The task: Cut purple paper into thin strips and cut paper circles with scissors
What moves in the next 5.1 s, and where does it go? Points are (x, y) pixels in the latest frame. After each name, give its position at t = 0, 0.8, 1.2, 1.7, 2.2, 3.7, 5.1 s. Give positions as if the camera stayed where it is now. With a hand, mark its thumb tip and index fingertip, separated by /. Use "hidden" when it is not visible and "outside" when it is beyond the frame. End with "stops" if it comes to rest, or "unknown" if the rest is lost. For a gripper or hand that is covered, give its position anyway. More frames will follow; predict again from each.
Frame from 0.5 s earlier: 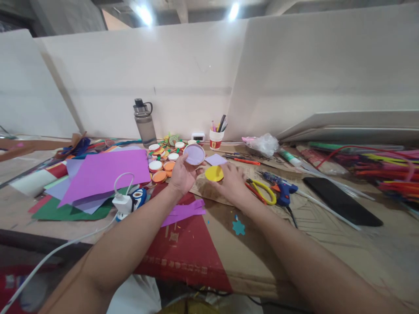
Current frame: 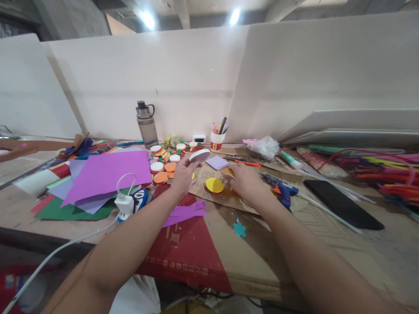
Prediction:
lavender paper disc with white rim: (199, 156) (196, 159) (197, 159) (209, 165) (214, 171) (195, 157) (195, 158)
scissors with red and yellow handles: (253, 187) (243, 183) (238, 162) (233, 165) (231, 167) (217, 184) (217, 185)
left hand: (201, 159)/(201, 154) (199, 160)/(197, 153) (201, 161)/(197, 152) (212, 168)/(208, 162) (214, 179)/(217, 171) (196, 154)/(198, 148) (196, 154)/(196, 155)
right hand: (226, 177)/(228, 172) (243, 182)/(248, 183) (230, 165)/(230, 156) (220, 166)/(226, 153) (221, 169)/(224, 155) (208, 185)/(213, 191) (204, 187)/(210, 189)

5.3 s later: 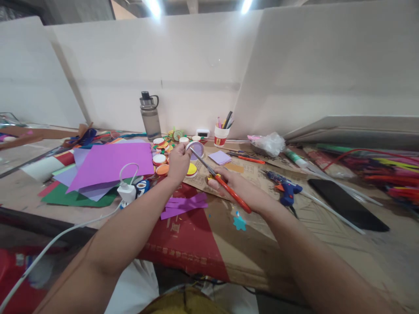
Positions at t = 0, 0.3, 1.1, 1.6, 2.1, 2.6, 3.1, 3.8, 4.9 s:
scissors with red and yellow handles: (217, 177) (227, 168) (226, 171) stops
right hand: (207, 183)/(210, 182) (230, 172)/(221, 164) (233, 174)/(226, 166) (232, 174)/(223, 168) (231, 176)/(221, 169) (230, 175)/(223, 168) (230, 176)/(225, 169) stops

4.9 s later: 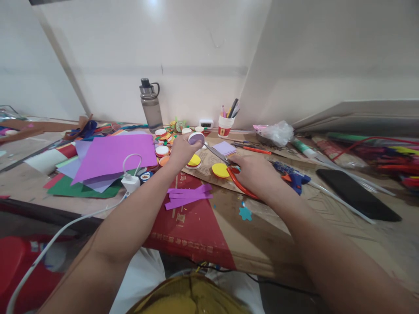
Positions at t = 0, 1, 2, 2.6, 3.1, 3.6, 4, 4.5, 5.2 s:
lavender paper disc with white rim: (196, 140) (188, 137) (193, 135) stops
left hand: (200, 142)/(201, 140) (194, 135)/(191, 132) (197, 134)/(194, 128) (200, 136)/(199, 126) stops
right hand: (234, 167)/(229, 162) (234, 165)/(228, 156) (218, 170)/(224, 172) (217, 168)/(226, 176) (217, 168)/(223, 176) (214, 167)/(227, 177) (214, 167)/(227, 177) (214, 166)/(228, 179) (215, 169)/(225, 176)

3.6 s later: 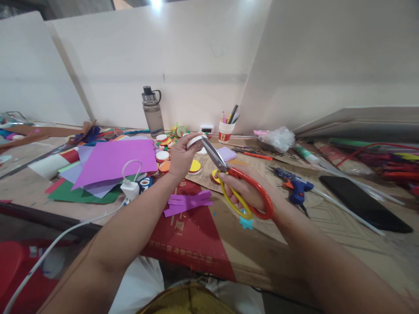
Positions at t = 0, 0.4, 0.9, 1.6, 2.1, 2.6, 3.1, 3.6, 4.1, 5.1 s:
lavender paper disc with white rim: (196, 142) (196, 142) (196, 142) (196, 142) (196, 145) (196, 147) (196, 148) (195, 148) (196, 148) (202, 150)
scissors with red and yellow handles: (227, 171) (227, 171) (228, 171) (227, 170) (239, 163) (237, 162) (237, 162) (236, 162) (235, 163) (232, 163)
left hand: (203, 143)/(203, 134) (203, 143)/(203, 135) (203, 143)/(202, 135) (200, 143)/(202, 134) (202, 142)/(199, 138) (202, 144)/(200, 140) (201, 144)/(199, 141) (200, 144)/(198, 141) (202, 145)/(199, 142) (210, 147)/(206, 144)
right hand: (213, 174)/(227, 185) (214, 174)/(227, 185) (213, 174)/(228, 187) (214, 176)/(225, 183) (236, 164)/(228, 155) (240, 165)/(234, 156) (241, 166)/(234, 156) (240, 166)/(234, 156) (239, 166)/(233, 156) (236, 166)/(230, 156)

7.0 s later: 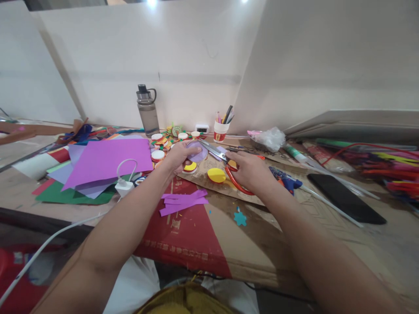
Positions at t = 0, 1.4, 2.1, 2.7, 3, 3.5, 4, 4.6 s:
lavender paper disc with white rim: (196, 152) (212, 159) (215, 162) (215, 162) (210, 156) (194, 147) (195, 148) (195, 150)
scissors with red and yellow handles: (227, 161) (238, 154) (240, 155) (240, 154) (237, 151) (236, 160) stops
left hand: (205, 150)/(203, 146) (213, 162)/(222, 155) (214, 164)/(224, 158) (214, 165)/(224, 159) (213, 156)/(216, 150) (201, 142)/(198, 140) (203, 145)/(200, 142) (202, 147)/(200, 145)
right hand: (232, 166)/(224, 155) (222, 157)/(225, 154) (223, 158)/(226, 156) (222, 160)/(229, 150) (225, 156)/(226, 145) (239, 161)/(231, 151) (237, 164)/(229, 154) (235, 165)/(228, 154)

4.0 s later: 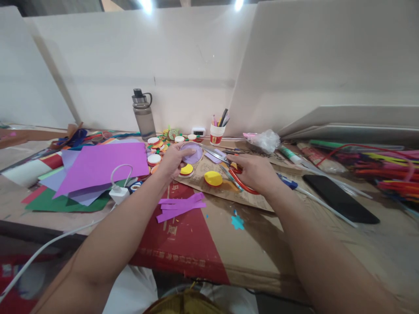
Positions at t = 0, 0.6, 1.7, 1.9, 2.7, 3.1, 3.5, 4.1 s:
lavender paper disc with white rim: (191, 153) (191, 154) (192, 156) (195, 157) (208, 163) (210, 165) (211, 166) (201, 155)
scissors with red and yellow handles: (231, 165) (231, 164) (231, 165) (231, 165) (228, 159) (231, 159) (228, 159) (238, 155)
right hand: (233, 168)/(225, 157) (232, 168)/(225, 158) (235, 169)/(225, 159) (237, 168)/(225, 158) (213, 166)/(218, 152) (216, 162)/(221, 150) (217, 162)/(222, 150) (224, 160)/(229, 145)

